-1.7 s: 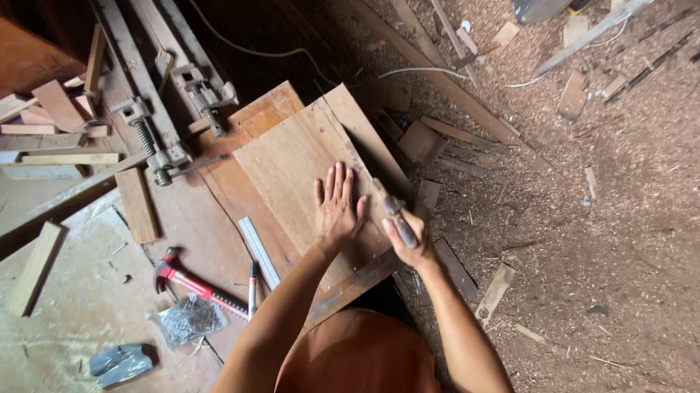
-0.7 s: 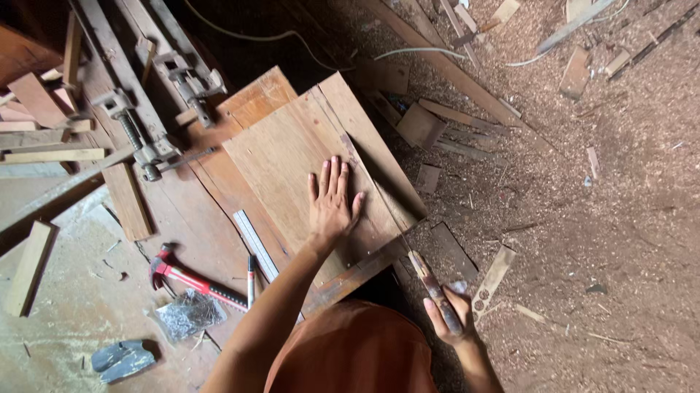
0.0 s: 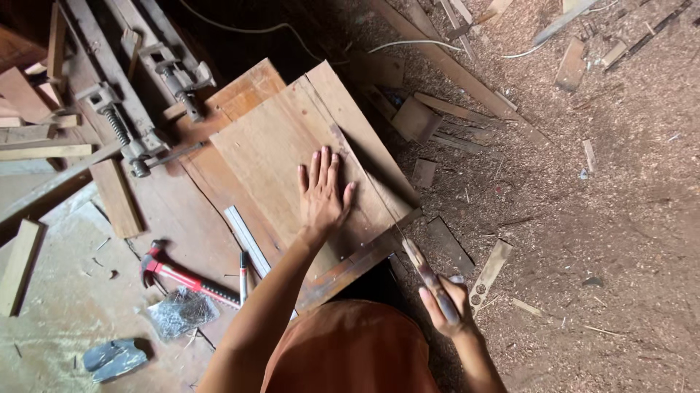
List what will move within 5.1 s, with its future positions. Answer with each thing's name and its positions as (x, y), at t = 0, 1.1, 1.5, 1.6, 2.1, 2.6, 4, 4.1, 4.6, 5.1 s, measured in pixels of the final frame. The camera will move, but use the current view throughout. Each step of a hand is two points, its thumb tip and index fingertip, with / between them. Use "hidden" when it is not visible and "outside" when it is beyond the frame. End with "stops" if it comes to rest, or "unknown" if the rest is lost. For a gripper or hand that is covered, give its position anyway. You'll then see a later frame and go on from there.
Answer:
hand saw with wooden handle: (401, 235) (370, 176) (408, 244) (393, 222) (397, 226) (361, 167) (375, 193) (378, 195) (350, 149) (364, 176)
right hand: (421, 283)/(418, 271) (380, 211)/(383, 215) (428, 302)/(425, 299) (412, 270)/(411, 252) (417, 278)/(416, 261) (368, 193)/(374, 201) (389, 242)/(396, 251) (391, 243)/(398, 248) (353, 175)/(358, 178) (371, 220)/(377, 230)

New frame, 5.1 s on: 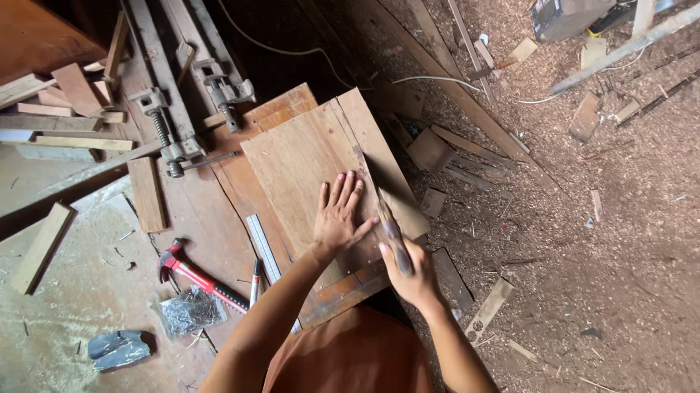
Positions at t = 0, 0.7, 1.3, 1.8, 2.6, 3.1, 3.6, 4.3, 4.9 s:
hand saw with wooden handle: (383, 206) (388, 211) (389, 213) (394, 228) (394, 234) (398, 239) (385, 211) (382, 204) (379, 196)
left hand: (378, 218)/(358, 178) (357, 206)/(343, 173) (317, 157)/(296, 127) (341, 145)/(319, 113) (347, 149)/(318, 116) stops
right hand: (385, 248)/(389, 259) (392, 252)/(398, 261) (394, 255)/(398, 266) (406, 280)/(410, 292) (405, 290)/(407, 301) (413, 292)/(414, 301) (385, 245)/(390, 253) (387, 245)/(390, 256) (378, 222)/(383, 231)

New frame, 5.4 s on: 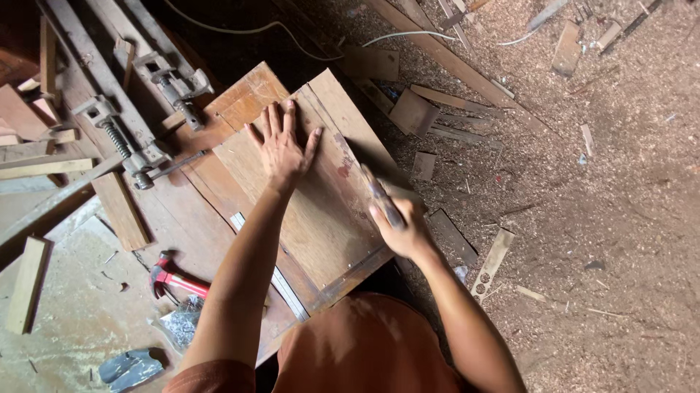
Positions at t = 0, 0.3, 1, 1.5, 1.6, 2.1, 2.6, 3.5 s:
hand saw with wooden handle: (369, 178) (386, 203) (391, 217) (366, 179) (377, 202) (363, 169) (383, 200) (362, 173)
right hand: (374, 211)/(379, 222) (397, 245)/(402, 254) (414, 269)/(415, 275) (371, 210)/(377, 222) (383, 245)/(388, 258) (369, 199)/(377, 212) (392, 243)/(400, 254) (366, 202)/(372, 214)

